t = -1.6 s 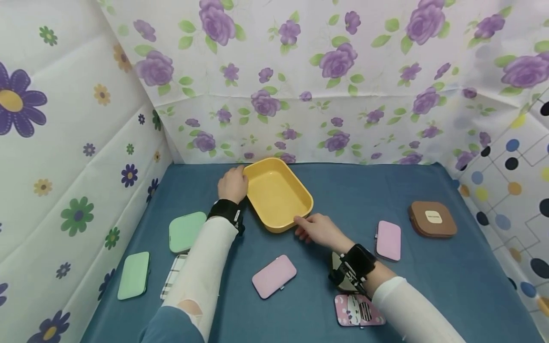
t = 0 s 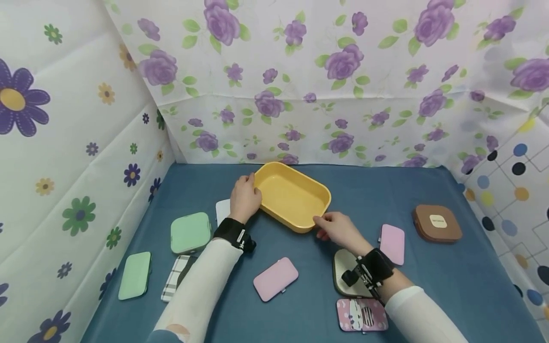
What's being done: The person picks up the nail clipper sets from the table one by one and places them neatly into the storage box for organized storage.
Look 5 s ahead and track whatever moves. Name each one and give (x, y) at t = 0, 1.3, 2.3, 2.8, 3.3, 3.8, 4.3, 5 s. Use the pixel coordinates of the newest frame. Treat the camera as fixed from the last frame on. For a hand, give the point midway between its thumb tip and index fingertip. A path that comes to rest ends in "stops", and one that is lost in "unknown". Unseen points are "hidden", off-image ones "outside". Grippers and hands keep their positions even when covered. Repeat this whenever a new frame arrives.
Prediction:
yellow plastic storage box: (292, 196) (306, 205) stops
left hand: (252, 179) (265, 212) (268, 211) (267, 211) (266, 209) (266, 206) (272, 200) (266, 203)
right hand: (311, 221) (343, 212) (352, 211) (426, 208) (440, 215) stops

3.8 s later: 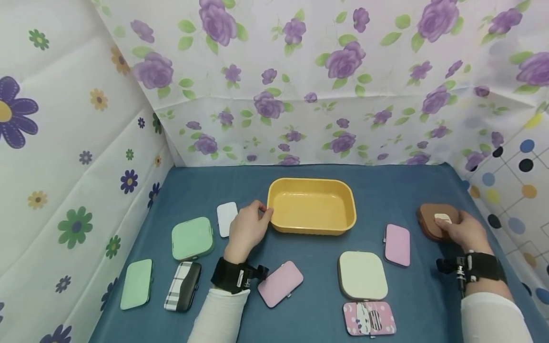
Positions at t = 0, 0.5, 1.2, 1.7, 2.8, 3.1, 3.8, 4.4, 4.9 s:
brown nail clipper case with cream label: (441, 220) (440, 219) (440, 219) (441, 220) (435, 218) (439, 226) (398, 205) (350, 204) (338, 201)
right hand: (443, 212) (441, 212) (441, 213) (445, 213) (443, 210) (447, 217) (404, 198) (359, 196) (344, 195)

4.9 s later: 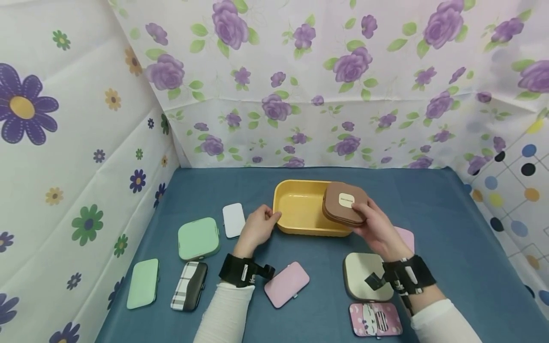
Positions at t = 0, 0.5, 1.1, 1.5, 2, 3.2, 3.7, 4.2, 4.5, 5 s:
brown nail clipper case with cream label: (346, 202) (336, 202) (326, 202) (316, 201) (304, 205) (295, 210) stops
right hand: (350, 197) (342, 196) (332, 195) (322, 193) (310, 195) (299, 199) stops

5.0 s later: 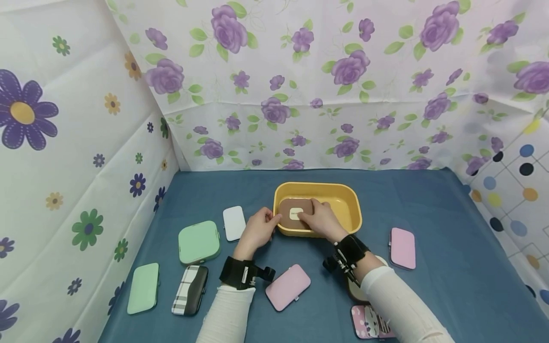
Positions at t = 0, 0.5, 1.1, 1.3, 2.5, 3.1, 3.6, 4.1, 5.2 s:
right hand: (301, 204) (301, 205) (301, 206) (302, 206) (349, 214) (359, 251) (358, 269) stops

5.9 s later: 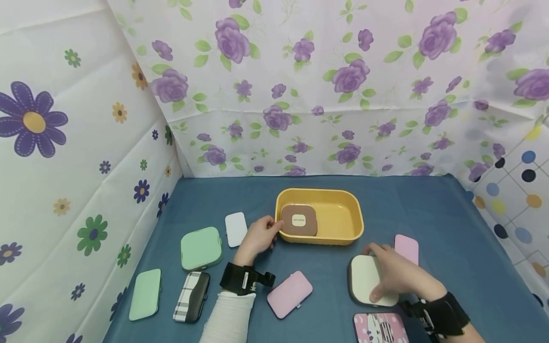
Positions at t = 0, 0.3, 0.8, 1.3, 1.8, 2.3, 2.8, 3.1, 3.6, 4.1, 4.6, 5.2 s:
cream square nail clipper case: (374, 280) (373, 276) (372, 275) (365, 270) (366, 270) (364, 269) (365, 269) (364, 269) (362, 268) (361, 262) (352, 227) (340, 215)
right hand: (360, 272) (358, 268) (358, 262) (356, 254) (358, 253) (357, 252) (357, 252) (357, 251) (356, 249) (354, 241) (355, 210) (343, 199)

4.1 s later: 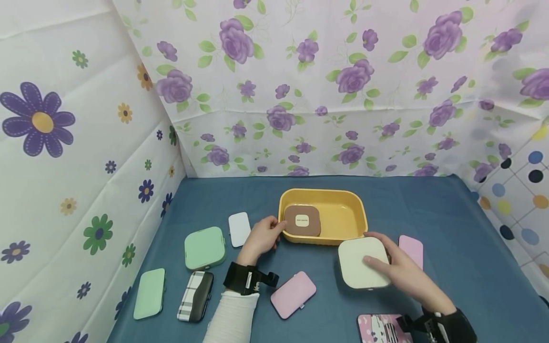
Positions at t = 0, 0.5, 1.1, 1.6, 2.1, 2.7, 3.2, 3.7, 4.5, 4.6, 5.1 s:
cream square nail clipper case: (365, 263) (356, 227) (344, 215) (341, 216) (341, 218) stops
right hand: (358, 241) (358, 211) (347, 200) (343, 200) (341, 202) (337, 203) (336, 206) (336, 207) (333, 214) (333, 215) (327, 219)

